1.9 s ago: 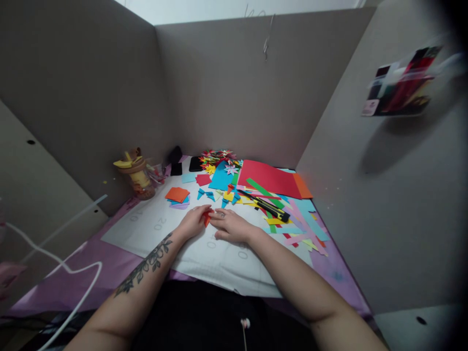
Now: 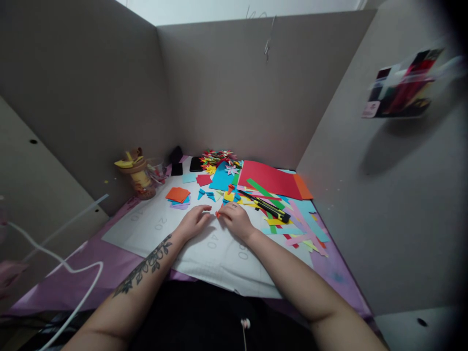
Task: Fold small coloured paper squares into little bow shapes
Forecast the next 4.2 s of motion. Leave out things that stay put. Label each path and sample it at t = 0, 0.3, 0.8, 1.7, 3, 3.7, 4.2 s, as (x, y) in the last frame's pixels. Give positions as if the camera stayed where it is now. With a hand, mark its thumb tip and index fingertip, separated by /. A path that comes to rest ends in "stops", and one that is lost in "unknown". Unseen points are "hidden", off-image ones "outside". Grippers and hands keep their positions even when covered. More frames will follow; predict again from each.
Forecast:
left hand: (208, 215)/(212, 209) (208, 216)/(213, 213) (211, 222)/(215, 220) (210, 217)/(210, 221) (215, 214)/(213, 208) (220, 213)/(216, 211) (216, 212)/(214, 213)
right hand: (222, 215)/(217, 215) (221, 219)/(215, 220) (218, 220)/(210, 216) (222, 214)/(220, 204) (221, 214)/(219, 206) (222, 212)/(221, 211) (225, 210)/(223, 208)

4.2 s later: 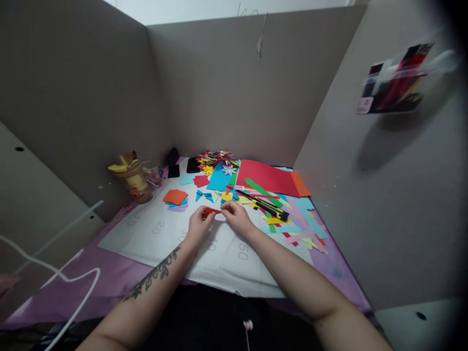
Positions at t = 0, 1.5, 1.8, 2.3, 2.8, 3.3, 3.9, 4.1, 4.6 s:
right hand: (223, 211)/(222, 209) (214, 214)/(212, 214) (215, 213)/(211, 214) (214, 214)/(216, 215) (216, 214)/(214, 216) (216, 214)/(214, 213) (215, 213)/(215, 217) (216, 213)/(215, 216) (216, 217)/(210, 212)

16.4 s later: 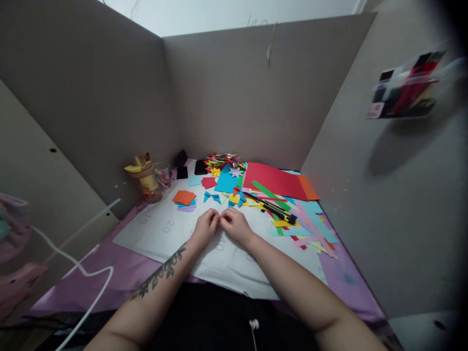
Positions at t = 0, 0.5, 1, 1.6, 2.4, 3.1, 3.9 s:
left hand: (217, 216)/(219, 219) (210, 210)/(212, 214) (211, 215)/(213, 211) (212, 216)/(217, 213) (219, 218)/(221, 216) (215, 215)/(213, 214) (217, 214)/(219, 216)
right hand: (223, 219)/(221, 222) (224, 215)/(221, 219) (223, 219)/(217, 207) (227, 215)/(218, 210) (225, 211)/(224, 218) (224, 210)/(224, 213) (224, 214)/(222, 212)

